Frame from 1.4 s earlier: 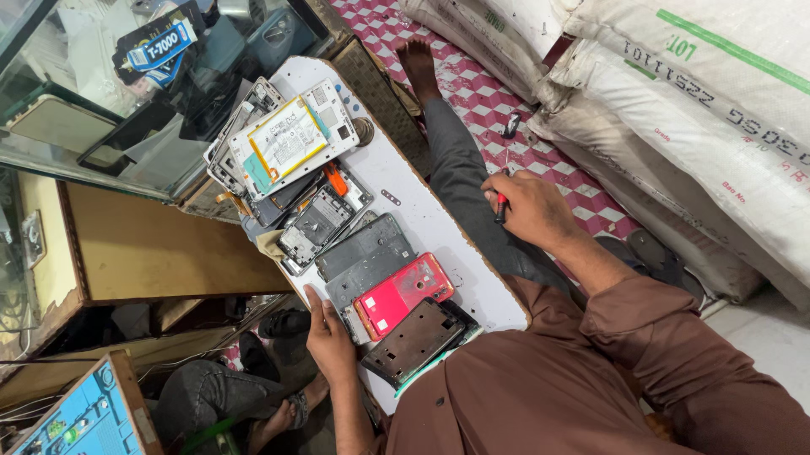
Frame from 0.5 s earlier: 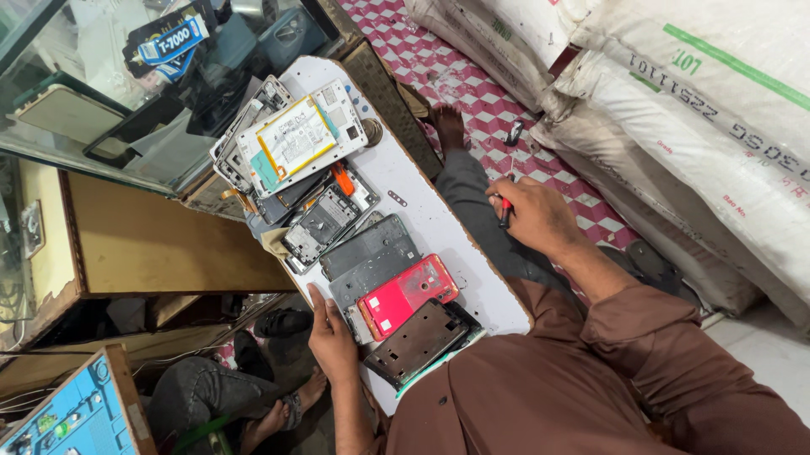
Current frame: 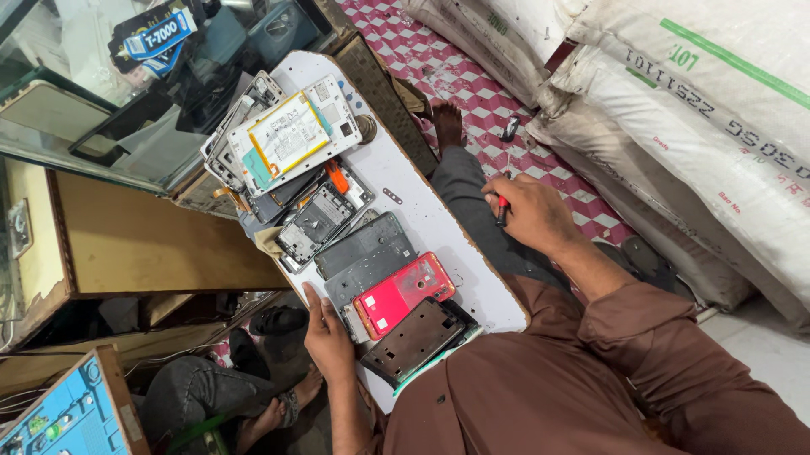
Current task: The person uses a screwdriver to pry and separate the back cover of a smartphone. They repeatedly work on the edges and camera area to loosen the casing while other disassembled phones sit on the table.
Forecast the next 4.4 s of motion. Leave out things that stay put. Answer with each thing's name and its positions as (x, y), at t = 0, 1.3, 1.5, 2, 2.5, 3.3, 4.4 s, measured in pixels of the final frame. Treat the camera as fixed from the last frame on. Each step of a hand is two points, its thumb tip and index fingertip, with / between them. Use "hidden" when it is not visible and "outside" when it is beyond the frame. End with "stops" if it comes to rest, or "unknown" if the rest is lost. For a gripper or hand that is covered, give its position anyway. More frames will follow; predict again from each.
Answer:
red and black screwdriver: (502, 202) (511, 199) (511, 200) (515, 206) (512, 219) (494, 251) (492, 259)
left hand: (327, 300)/(305, 285) (333, 304)/(313, 286) (332, 303)/(310, 284) (336, 308)/(315, 289) (334, 307)/(313, 288) (347, 310)/(324, 294) (335, 318)/(321, 300)
right hand: (486, 198)/(489, 191) (492, 197)/(491, 188) (494, 198)/(493, 189) (495, 206)/(495, 192) (490, 220)/(487, 205) (474, 252)/(464, 233) (476, 254)/(463, 240)

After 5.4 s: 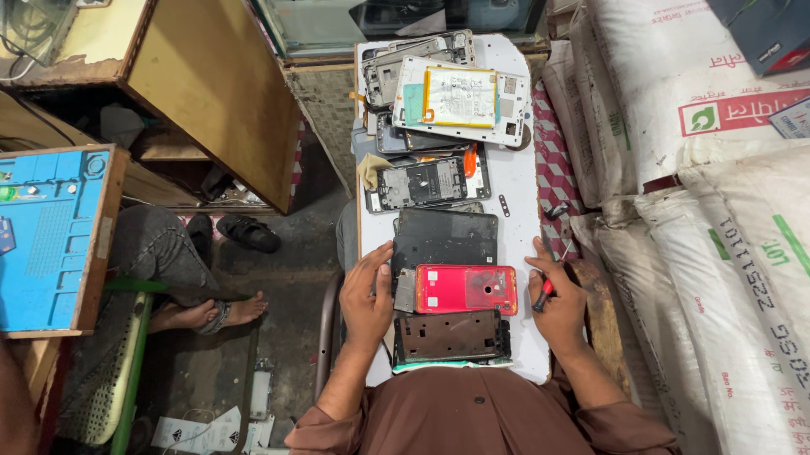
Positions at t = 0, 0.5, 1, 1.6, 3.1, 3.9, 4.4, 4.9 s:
red and black screwdriver: (549, 284) (558, 282) (563, 276) (556, 262) (575, 253) (547, 258) (578, 249) (610, 238)
left hand: (384, 265)/(391, 252) (385, 264)/(389, 247) (387, 261)/(391, 246) (374, 256)/(378, 236) (377, 257)/(383, 239) stops
right hand: (535, 274)/(530, 260) (542, 269)/(538, 256) (544, 262)/(548, 247) (536, 247)/(542, 243) (561, 240)/(565, 235) (524, 250)/(530, 239) (562, 239)/(571, 225) (586, 224)/(603, 208)

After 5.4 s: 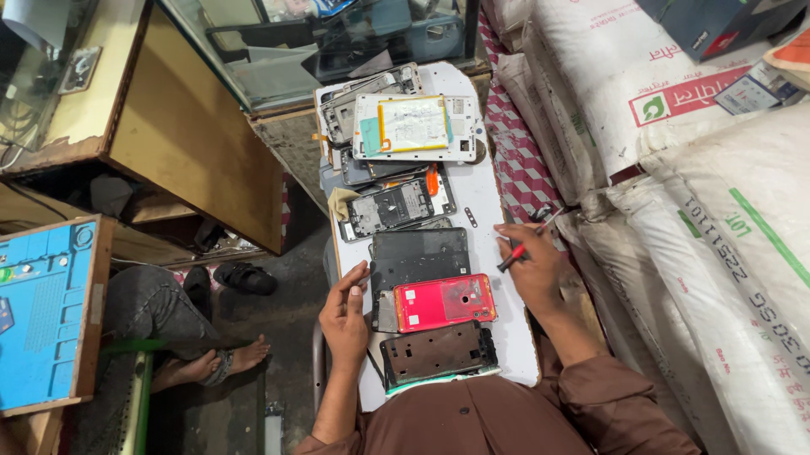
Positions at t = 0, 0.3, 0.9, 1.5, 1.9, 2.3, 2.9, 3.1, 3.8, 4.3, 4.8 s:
red and black screwdriver: (521, 248) (504, 248) (559, 220) (572, 219) (583, 217) (567, 226) (545, 234) (542, 233) (563, 232) (492, 244) (503, 228)
green-edged black phone back cover: (421, 248) (421, 248) (421, 248) (421, 248) (421, 248) (421, 248) (421, 248) (421, 248) (421, 248) (421, 248) (430, 233)
left hand: (355, 286)/(360, 270) (355, 285)/(359, 268) (355, 283)/(360, 266) (355, 281)/(359, 265) (358, 278)/(359, 265) (365, 272)/(359, 262) stops
right hand: (499, 243)/(503, 230) (491, 244)/(490, 238) (557, 228)/(563, 205) (563, 210)/(571, 201) (571, 204)/(553, 206) (549, 214)/(542, 215) (526, 228)/(522, 227) (523, 230)/(520, 225) (542, 221)/(544, 215) (467, 247)/(471, 227) (474, 228)/(483, 214)

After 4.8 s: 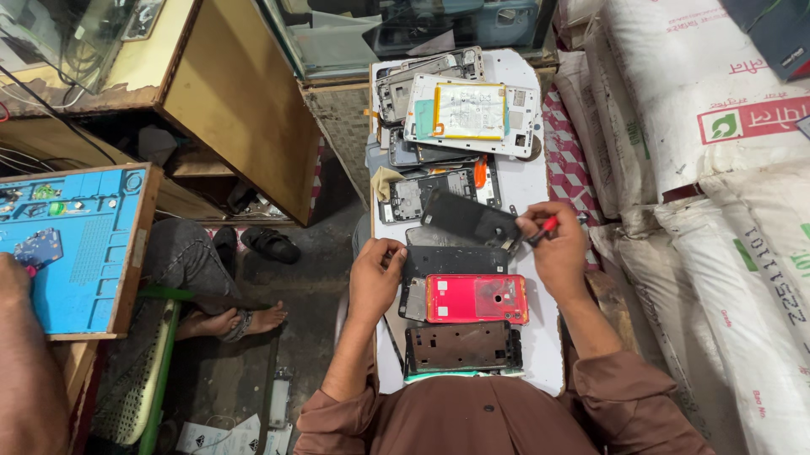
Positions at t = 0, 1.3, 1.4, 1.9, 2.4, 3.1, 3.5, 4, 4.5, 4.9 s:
red and black screwdriver: (549, 225) (571, 229) (573, 229) (575, 228) (580, 230) (588, 270) (587, 276) (625, 291) (558, 373) (542, 356)
green-edged black phone back cover: (473, 220) (505, 215) (511, 212) (516, 205) (519, 211) (518, 212) (499, 273) (496, 284) (506, 312) (502, 306)
left hand: (404, 251)/(400, 251) (526, 249)/(517, 240) (540, 252)/(528, 243) (527, 243)/(518, 241) (452, 207)/(446, 207) (436, 222)/(428, 211) (464, 274)/(473, 254) (460, 307)/(452, 265) (472, 348)/(458, 294) (470, 343)/(457, 288)
right hand: (518, 221)/(530, 208) (540, 220)/(553, 213) (542, 220)/(554, 212) (544, 221)/(556, 214) (549, 221)/(562, 216) (547, 237)/(555, 245) (548, 260)/(568, 259) (597, 279)/(607, 262) (549, 385)/(553, 362) (532, 361)/(549, 337)

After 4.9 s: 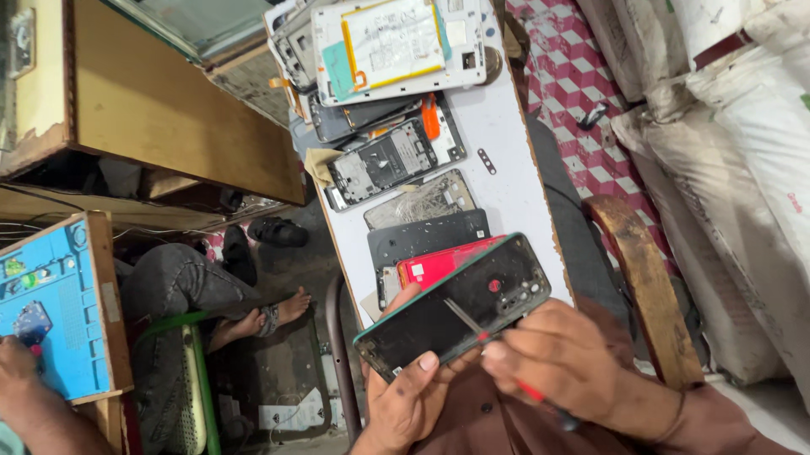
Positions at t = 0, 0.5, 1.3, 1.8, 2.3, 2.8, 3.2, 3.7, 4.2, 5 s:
red and black screwdriver: (509, 364) (509, 344) (575, 299) (548, 267) (519, 300) (510, 313) (502, 311) (499, 317) (507, 320) (527, 295)
green-edged black phone back cover: (452, 311) (449, 302) (421, 293) (434, 299) (371, 257) (372, 266) (372, 262) (373, 264) (378, 261) (386, 265)
left hand: (428, 357)/(414, 285) (435, 355)/(410, 284) (414, 341)/(388, 279) (433, 348)/(423, 300) (395, 260)/(390, 215) (412, 268)/(412, 242) (406, 264)/(427, 250) (408, 266)/(423, 247) (409, 267)/(420, 248) (443, 276)/(428, 256)
right hand: (504, 364)/(507, 347) (500, 327)/(500, 317) (548, 288)/(559, 263) (509, 272)/(516, 259) (537, 319)/(495, 273) (495, 301)/(489, 281) (489, 290)/(481, 268) (485, 295)/(477, 265) (488, 301)/(482, 272) (499, 285)/(501, 255)

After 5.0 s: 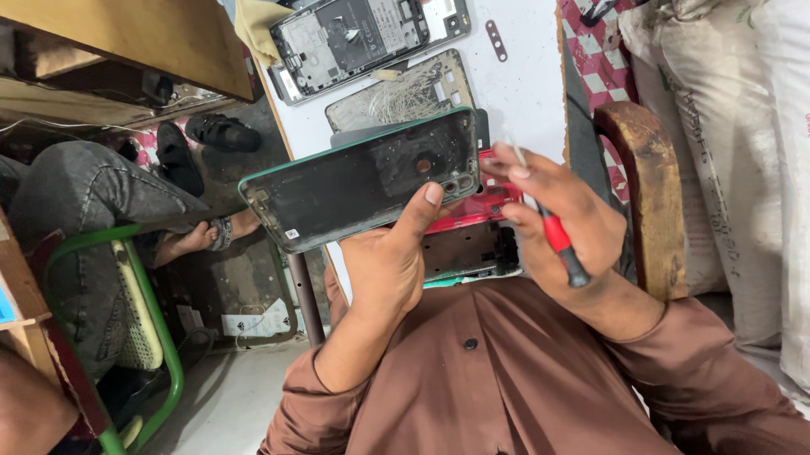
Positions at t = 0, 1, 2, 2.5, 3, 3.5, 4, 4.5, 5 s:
red and black screwdriver: (548, 220) (553, 185) (545, 187) (540, 187) (545, 187) (558, 178) (543, 182) (552, 205) (516, 260)
green-edged black phone back cover: (361, 178) (397, 187) (405, 184) (409, 190) (398, 188) (392, 180) (389, 191) (334, 179) (330, 195)
left hand: (434, 194)/(415, 168) (458, 206)/(456, 201) (460, 209)/(467, 200) (459, 209)/(460, 205) (452, 208)/(456, 192) (445, 206)/(452, 186) (470, 212)/(465, 204) (424, 193)/(409, 174) (425, 190)/(417, 166)
right hand: (510, 207)/(518, 166) (499, 197)/(515, 180) (498, 203)/(509, 187) (489, 203)/(503, 192) (505, 193)/(505, 189) (506, 195)/(512, 165) (491, 207)/(507, 181) (583, 216)/(512, 161) (499, 232)/(489, 214)

